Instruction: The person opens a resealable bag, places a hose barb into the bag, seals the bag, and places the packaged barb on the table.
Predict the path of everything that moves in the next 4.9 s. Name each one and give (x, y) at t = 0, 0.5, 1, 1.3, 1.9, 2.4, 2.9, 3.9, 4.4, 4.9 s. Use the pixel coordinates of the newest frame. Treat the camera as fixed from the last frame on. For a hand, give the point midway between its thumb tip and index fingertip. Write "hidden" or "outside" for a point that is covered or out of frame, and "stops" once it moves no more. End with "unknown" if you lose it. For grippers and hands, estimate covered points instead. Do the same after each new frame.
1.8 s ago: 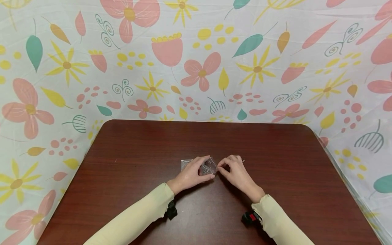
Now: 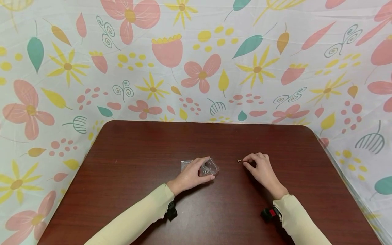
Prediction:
small metal hose barb: (244, 162) (244, 162) (244, 162) (244, 163) (243, 163) (242, 163) (239, 164) (227, 166) (220, 166) (216, 167)
right hand: (250, 162) (251, 161) (252, 162) (251, 163) (252, 164) (250, 164) (247, 165) (235, 166) (228, 167) (224, 168)

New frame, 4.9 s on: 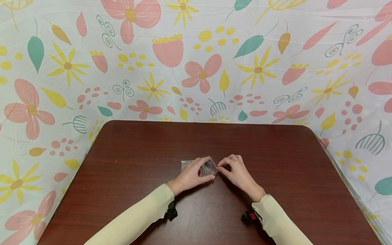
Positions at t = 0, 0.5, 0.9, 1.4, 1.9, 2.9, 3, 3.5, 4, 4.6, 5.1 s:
right hand: (225, 169) (224, 167) (224, 167) (226, 167) (235, 166) (248, 160) stops

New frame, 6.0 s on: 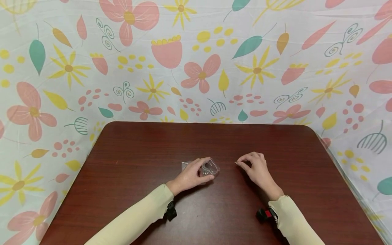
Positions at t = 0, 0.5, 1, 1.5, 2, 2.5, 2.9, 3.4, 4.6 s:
small metal hose barb: (236, 163) (232, 165) (226, 166) (221, 168) (216, 169) (216, 170) hidden hidden hidden
right hand: (244, 163) (240, 165) (234, 166) (229, 168) (224, 169) (223, 170) (224, 170) (226, 169) (244, 163)

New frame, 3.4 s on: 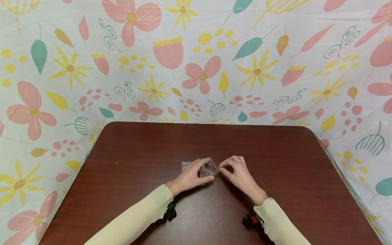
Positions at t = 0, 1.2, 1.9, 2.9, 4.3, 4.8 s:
right hand: (226, 169) (244, 163) stops

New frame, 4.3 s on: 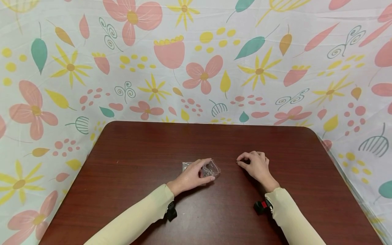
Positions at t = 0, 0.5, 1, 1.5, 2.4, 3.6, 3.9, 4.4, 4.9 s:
small metal hose barb: (238, 161) (238, 161) (237, 162) (234, 163) (224, 166) (217, 169) hidden hidden hidden
right hand: (244, 162) (245, 162) (245, 162) (242, 162) (231, 166) (225, 168) (226, 169) (227, 170) (228, 172)

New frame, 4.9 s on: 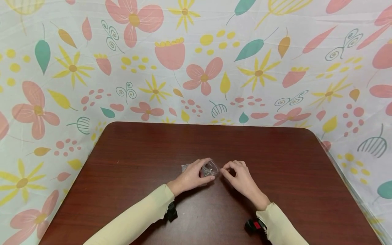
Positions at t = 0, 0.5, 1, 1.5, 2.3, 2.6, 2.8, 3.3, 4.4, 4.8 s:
clear resealable plastic bag: (205, 171) (204, 169) (204, 170) (204, 176) (207, 179) (208, 179) (210, 179) (211, 175) (211, 172) (211, 171)
left hand: (219, 168) (218, 164) (218, 166) (218, 167) (213, 164) (208, 161) (209, 163) (208, 161) (209, 156) (209, 156)
right hand: (228, 172) (224, 172) (222, 172) (226, 171) (225, 170) (225, 168) (226, 167) (228, 163) (229, 159) (230, 158)

